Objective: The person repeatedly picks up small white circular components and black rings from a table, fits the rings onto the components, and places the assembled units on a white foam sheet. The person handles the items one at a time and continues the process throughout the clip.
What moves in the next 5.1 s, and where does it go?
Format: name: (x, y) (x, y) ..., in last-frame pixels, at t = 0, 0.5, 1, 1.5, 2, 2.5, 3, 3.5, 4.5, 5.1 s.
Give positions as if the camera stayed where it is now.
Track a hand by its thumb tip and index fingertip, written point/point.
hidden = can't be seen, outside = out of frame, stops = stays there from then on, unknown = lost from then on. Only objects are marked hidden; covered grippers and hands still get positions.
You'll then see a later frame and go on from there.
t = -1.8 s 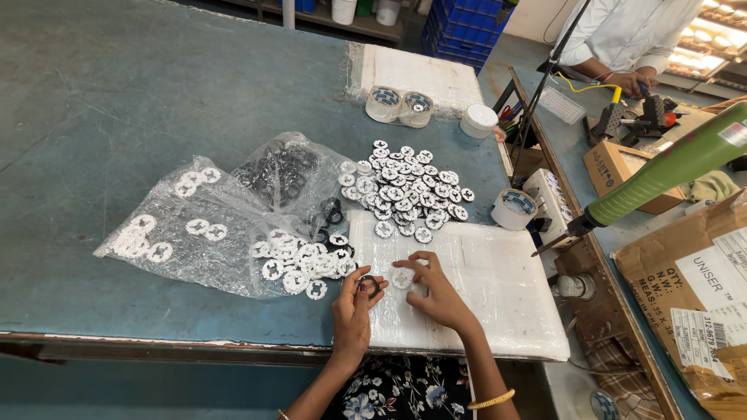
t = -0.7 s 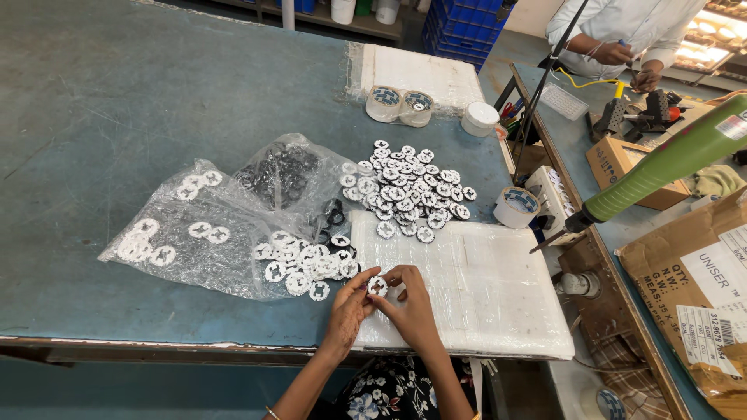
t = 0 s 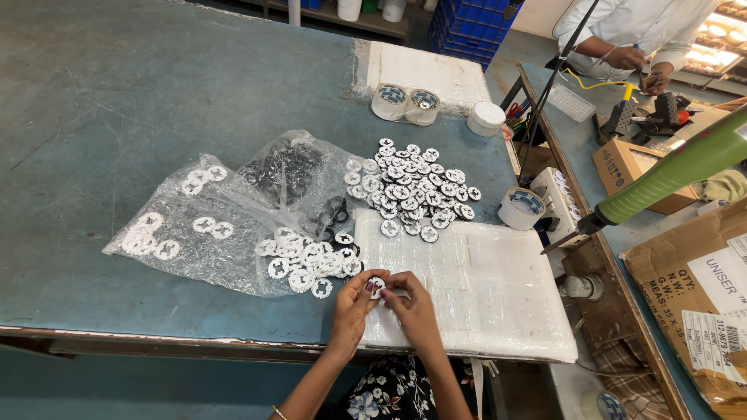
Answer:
white slotted disc: (375, 287) (385, 294) (396, 293) hidden hidden hidden hidden hidden hidden hidden
black ring: (375, 288) (385, 294) (396, 293) hidden hidden hidden hidden hidden hidden hidden
white slotted disc: hidden hidden hidden hidden hidden (338, 287) (340, 287) (342, 287) (390, 307) (432, 331)
black ring: hidden hidden hidden hidden hidden hidden (375, 291) (405, 307) (418, 312) (418, 312)
left hand: (372, 282)/(384, 274) (383, 292)/(391, 282) (390, 293)/(392, 282) (391, 295)/(401, 295) (386, 294)/(395, 293) (378, 289)/(385, 285) (354, 298)/(338, 281) (351, 297)/(341, 284) (381, 307)/(383, 297) (400, 318)/(411, 297)
right hand: (379, 294)/(384, 283) (391, 295)/(393, 293) (407, 290)/(407, 288) (414, 233)/(412, 215) (376, 257)/(356, 251) (387, 280)/(365, 270) (391, 300)/(387, 288) (405, 310)/(408, 303) (420, 325)/(415, 319) (436, 332)/(431, 323)

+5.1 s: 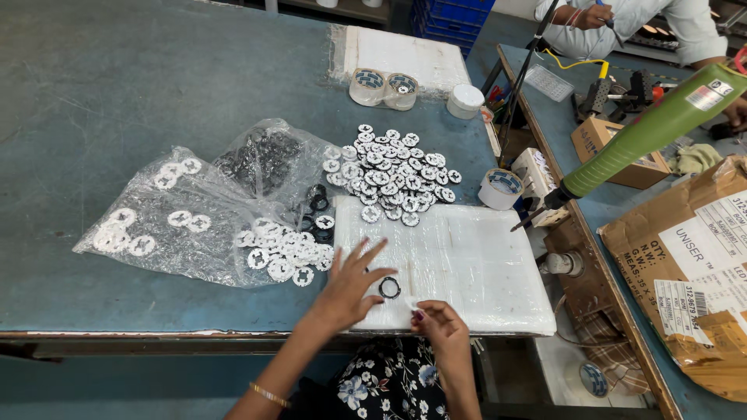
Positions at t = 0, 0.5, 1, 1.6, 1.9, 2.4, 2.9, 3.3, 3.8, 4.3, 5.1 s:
white slotted disc: (418, 313) (423, 293) (422, 293) (408, 297) (408, 300) (406, 301) (405, 300) (406, 302) (393, 287) stops
black ring: (390, 287) (390, 287) (390, 287) (390, 287) (402, 297) (398, 296) (396, 295) (397, 296) (384, 284) (392, 282) (391, 284)
left hand: (385, 302)/(396, 280) (394, 308)/(399, 274) (397, 314)/(394, 283) (401, 316)/(395, 290) (391, 306)/(395, 283) (383, 302)/(395, 287) (392, 304)/(394, 293) (383, 294)/(389, 285) (389, 286)/(396, 276) stops
right hand: (421, 313)/(417, 305) (430, 307)/(438, 281) (421, 310)/(425, 280) (412, 309)/(419, 288) (405, 311)/(420, 293) (401, 309)/(419, 297) (399, 308)/(417, 289) (398, 312)/(410, 290) (393, 297)/(397, 277) (404, 287)/(402, 281) (398, 291)/(399, 284)

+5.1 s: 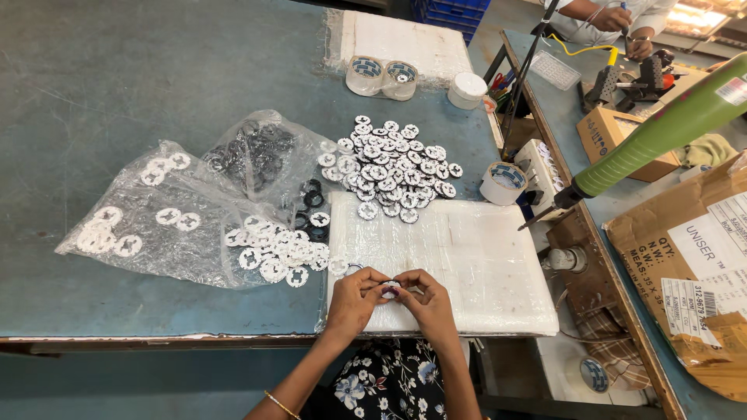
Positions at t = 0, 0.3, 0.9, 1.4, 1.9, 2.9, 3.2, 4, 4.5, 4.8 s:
white slotted disc: (390, 289) (396, 285) (397, 283) (397, 288) (407, 240) hidden hidden hidden hidden hidden
black ring: (390, 288) (396, 284) (397, 282) (397, 287) (407, 238) hidden hidden hidden hidden hidden
black ring: (354, 271) (354, 271) (354, 271) (354, 271) (354, 271) (391, 253) (363, 253) (310, 262) (369, 266) (367, 264)
white slotted disc: (337, 266) (337, 266) (337, 266) (337, 266) (337, 266) (337, 266) (344, 266) (360, 265) (407, 264) (408, 266)
left hand: (386, 286)/(389, 283) (389, 286)/(391, 280) (389, 284)/(389, 281) (393, 290)/(391, 288) (393, 276)/(390, 265) (381, 268)/(388, 265) (366, 258)/(377, 249) (313, 258)/(314, 241) (368, 256)/(377, 248) (368, 257)/(376, 246)
right hand: (397, 290)/(398, 282) (402, 287)/(402, 282) (402, 286)/(404, 284) (403, 287)/(401, 288) (417, 238)/(413, 237) (393, 258)/(393, 249) (381, 271)/(373, 255) (352, 272)/(358, 250) (400, 275)/(402, 248) (401, 274)/(401, 252)

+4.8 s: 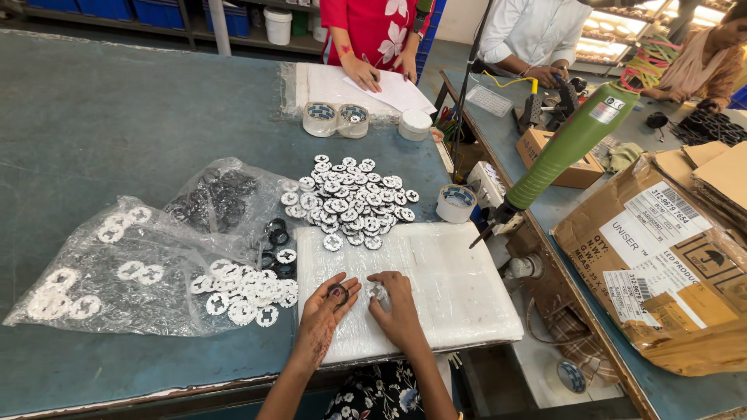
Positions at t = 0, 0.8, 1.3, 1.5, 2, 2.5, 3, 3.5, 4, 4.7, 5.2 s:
white slotted disc: (378, 292) (376, 295) (375, 296) (374, 295) (374, 297) (374, 297) (374, 297) (384, 295) (380, 289) (377, 289) (344, 294)
left hand: (338, 288)/(346, 277) (337, 287)/(344, 275) (339, 288)/(343, 275) (339, 289)/(344, 274) (339, 289)/(343, 275) (341, 290)/(343, 275) (340, 290)/(343, 275) (340, 291)/(343, 275) (340, 290)/(343, 275) (321, 279)/(349, 276) (325, 281)/(351, 277)
right hand: (372, 301)/(371, 279) (375, 295)/(372, 283) (379, 291)/(381, 279) (378, 290)/(382, 281) (367, 307)/(383, 285) (375, 307)/(382, 282) (367, 311)/(383, 288) (393, 293)/(390, 289) (379, 288)/(395, 283) (367, 298)/(386, 284) (337, 307)/(353, 284)

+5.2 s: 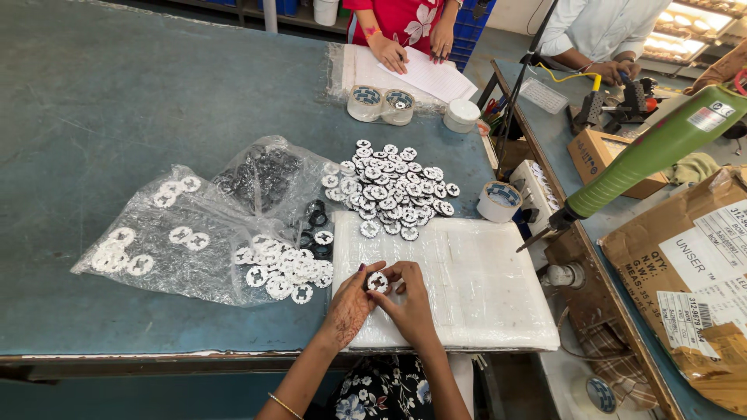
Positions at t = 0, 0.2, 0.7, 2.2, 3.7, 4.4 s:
left hand: (360, 267)/(385, 265) (360, 267)/(385, 266) (363, 267)/(387, 265) (380, 286)/(391, 269) (383, 288)/(381, 286) (381, 290)/(380, 290)
right hand: (370, 294)/(387, 273) (369, 295)/(383, 274) (373, 297)/(381, 270) (390, 287)/(386, 282) (393, 290)/(389, 286) (390, 294)/(389, 291)

